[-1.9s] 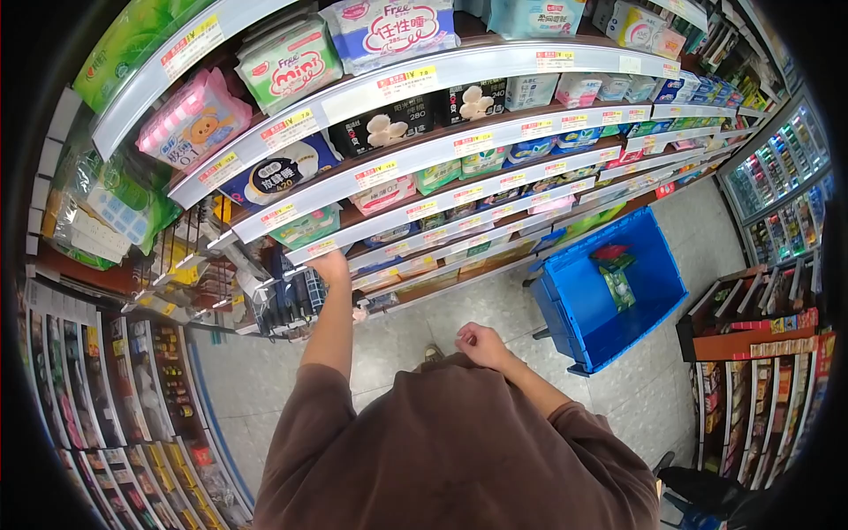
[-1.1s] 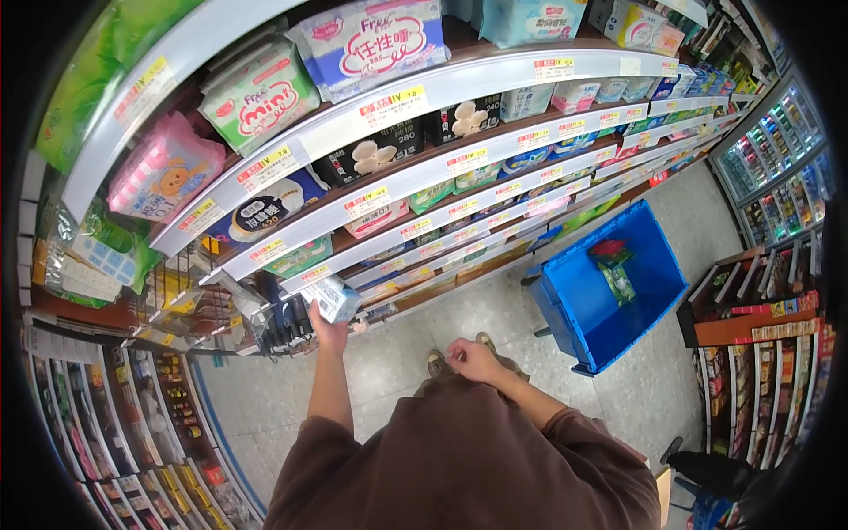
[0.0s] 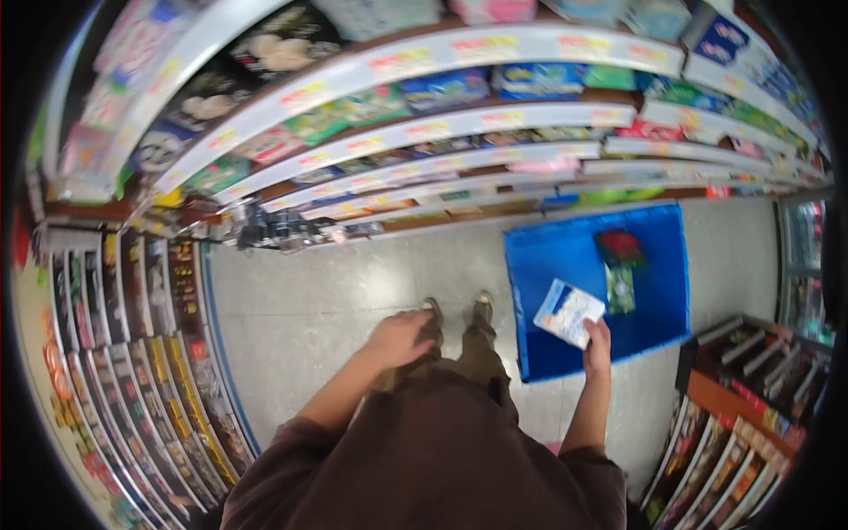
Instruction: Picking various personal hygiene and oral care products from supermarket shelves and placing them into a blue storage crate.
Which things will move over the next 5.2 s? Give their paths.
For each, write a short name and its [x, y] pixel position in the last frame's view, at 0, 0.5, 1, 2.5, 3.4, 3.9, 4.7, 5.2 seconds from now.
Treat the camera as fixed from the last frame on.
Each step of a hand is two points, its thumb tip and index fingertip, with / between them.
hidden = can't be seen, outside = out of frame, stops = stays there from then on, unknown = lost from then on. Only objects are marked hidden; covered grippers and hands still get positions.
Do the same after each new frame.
white and blue sanitary pad pack: [570, 313] [559, 310] [546, 319] hidden hidden hidden hidden hidden
blue sanitary pad pack: [315, 176] [315, 176] [315, 176] [315, 176] [315, 176] [315, 176] [300, 187] [316, 262]
left hand: [431, 343]/[429, 316] [422, 377]/[417, 354] [426, 396]/[416, 378] [348, 293]/[345, 276] [208, 201]/[192, 191] [259, 219]/[262, 213] [291, 181]/[291, 173] [303, 253]/[305, 249]
right hand: [587, 320]/[585, 306] [559, 312]/[571, 305] [537, 316]/[554, 314] [473, 274]/[483, 260] [237, 207]/[237, 178] [301, 214]/[306, 197] [317, 194]/[331, 179] [354, 264]/[375, 243]

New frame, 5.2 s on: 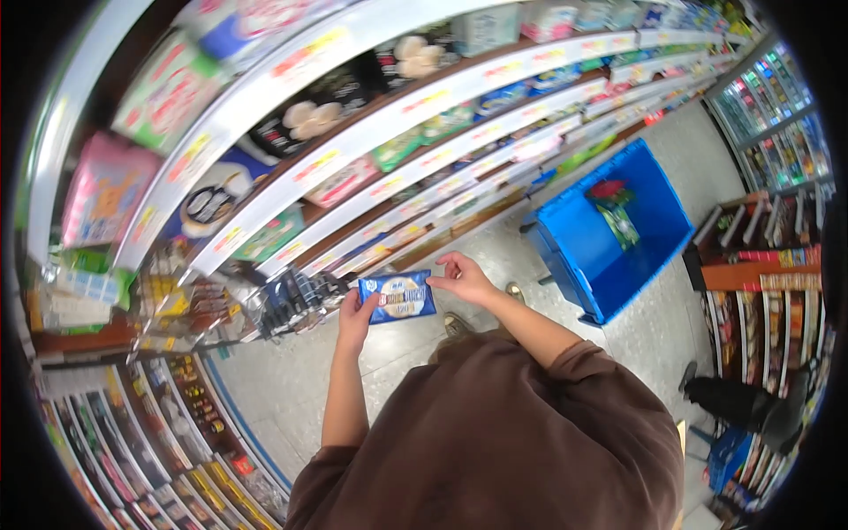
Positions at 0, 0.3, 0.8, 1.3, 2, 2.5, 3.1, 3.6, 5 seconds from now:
blue sanitary pad pack: [398, 295] [504, 298] [610, 245] [576, 270] stops
small green and black pack: [404, 194] [404, 194] [404, 194] [404, 194] [404, 194] [404, 194] [386, 204] [372, 212] [602, 247]
left hand: [377, 294]/[376, 291] [486, 300]/[482, 289] [511, 322]/[500, 310] [496, 381]/[481, 377] [503, 338]/[490, 333] [423, 249]/[400, 239] [420, 183]/[390, 172] [364, 195]/[342, 206] [486, 367]/[469, 358]
right hand: [431, 285]/[438, 261] [502, 302]/[495, 283] [607, 248]/[617, 250] [572, 270]/[584, 272] [581, 257]/[583, 250] [524, 258]/[520, 249] [512, 287]/[507, 277] [518, 286]/[513, 277] [601, 256]/[612, 245]

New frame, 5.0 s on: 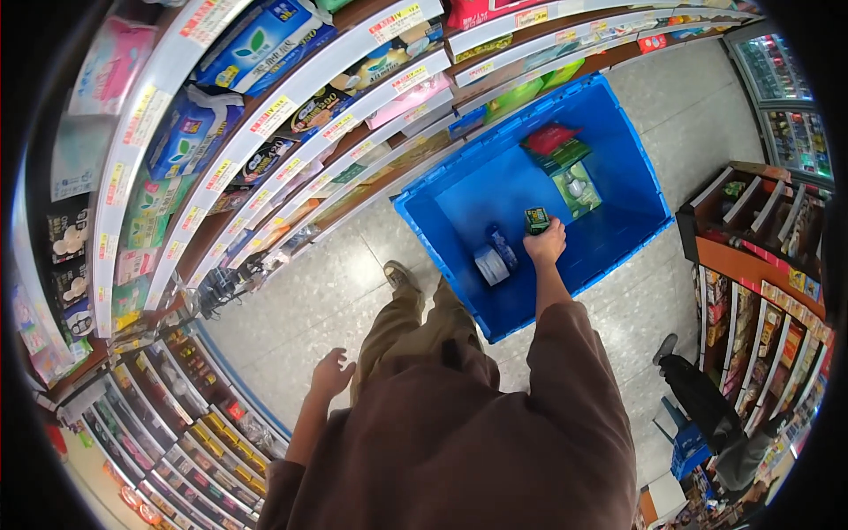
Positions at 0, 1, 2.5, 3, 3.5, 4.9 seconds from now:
small green and black pack: [537, 220] [521, 253] stops
black and pink cartoon pack: hidden hidden [233, 226] [246, 317] [376, 320] hidden
left hand: [356, 365]/[345, 351] [362, 334]/[353, 319] [236, 214]/[226, 205] [252, 308]/[247, 277] [362, 314]/[353, 268] [368, 314]/[361, 295]
right hand: [534, 231]/[552, 218] [498, 220]/[507, 209] [265, 215]/[258, 192] [286, 303]/[282, 278] [410, 312]/[408, 264] [510, 214]/[517, 202]

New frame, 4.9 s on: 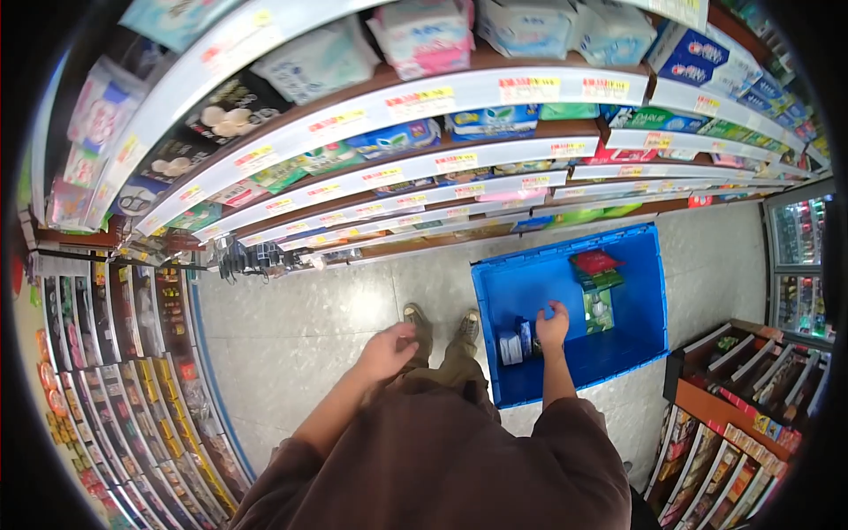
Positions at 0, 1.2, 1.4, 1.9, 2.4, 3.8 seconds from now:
dark blue 420 overnight pad pack: hidden [398, 193] [376, 223] [449, 306] [539, 302] [521, 312]
left hand: [416, 346]/[414, 329] [376, 210]/[377, 188] [350, 233]/[355, 216] [425, 294]/[432, 283] [409, 352]/[404, 339] [442, 219]/[407, 171]
right hand: [544, 310]/[553, 303] [441, 327]/[442, 325] [439, 322]/[440, 315] [476, 295]/[473, 280] [552, 315]/[558, 301] [495, 320]/[499, 311]

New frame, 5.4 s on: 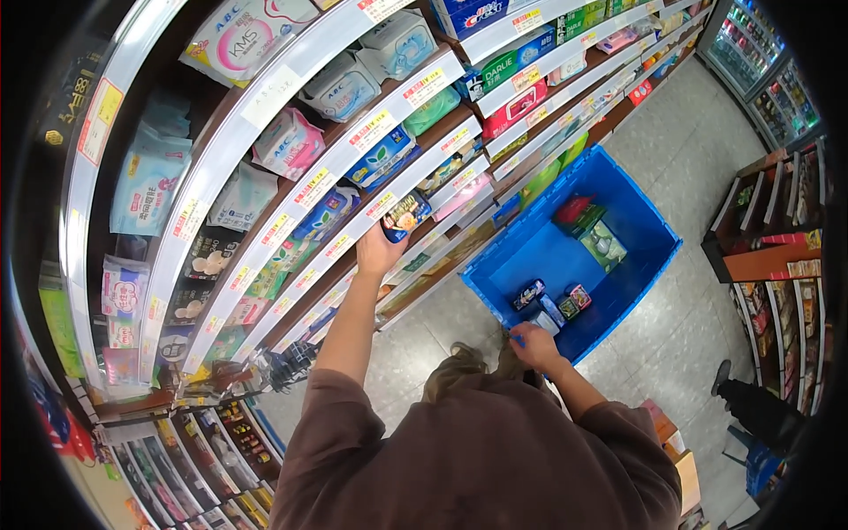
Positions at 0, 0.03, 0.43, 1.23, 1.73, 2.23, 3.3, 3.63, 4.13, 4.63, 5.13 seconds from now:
navy and gold overnight pad pack: [405, 216] [408, 217] [433, 270] [560, 267] [555, 282] hidden [556, 282] stops
yellow and black sanitary pad pack: [450, 168] [450, 168] [450, 168] [450, 168] [450, 168] [450, 168] [447, 212] [504, 282] [544, 289] [520, 272] [511, 279]
left hand: [410, 233]/[384, 208] [411, 236]/[384, 210] [435, 299]/[412, 266] [443, 387]/[436, 373] [449, 388]/[442, 374] [421, 236]/[397, 213] [428, 236]/[413, 225] [479, 303]/[458, 278] [534, 313]/[529, 267] [459, 384]/[450, 368] [468, 409]/[457, 398]
right hand: [515, 340]/[517, 333] [515, 341]/[517, 334] [503, 334]/[505, 302] [560, 281]/[580, 268] [556, 287]/[574, 270] [489, 177]/[493, 139] [480, 193]/[491, 186] [538, 273]/[548, 271] [575, 313]/[552, 270] [536, 262]/[531, 255] [524, 291]/[512, 266]

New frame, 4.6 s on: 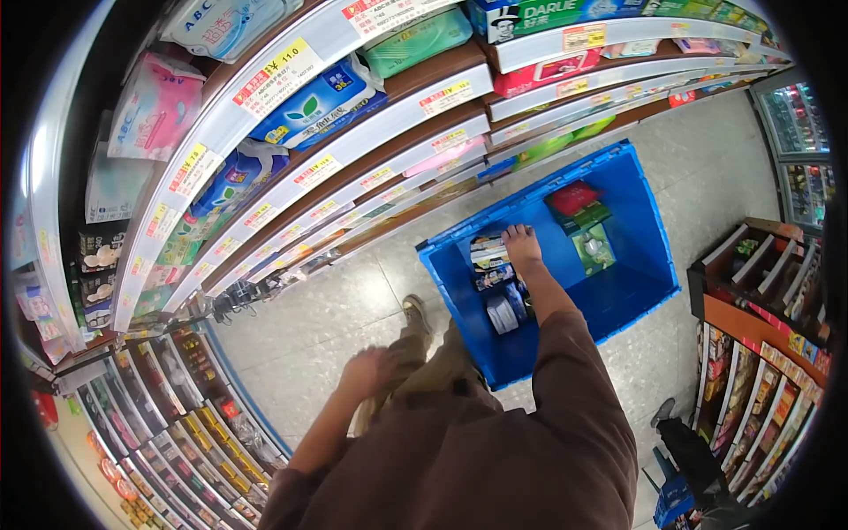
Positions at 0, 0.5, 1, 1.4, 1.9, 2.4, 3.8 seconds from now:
mint green sanitary pad pack: hidden hidden [156, 302] [156, 302] [156, 302] [156, 302] [160, 285]
left hand: [394, 370]/[388, 348] [400, 395]/[392, 378] [377, 385]/[368, 368] [365, 388]/[360, 369] [366, 385]/[361, 366] [252, 345]/[244, 337] [166, 296]/[147, 285]
right hand: [513, 243]/[509, 233] [492, 269]/[486, 237] [479, 262]/[491, 257] [401, 351]/[402, 340] [379, 386]/[375, 376] [330, 347]/[325, 333] [173, 275]/[174, 265]

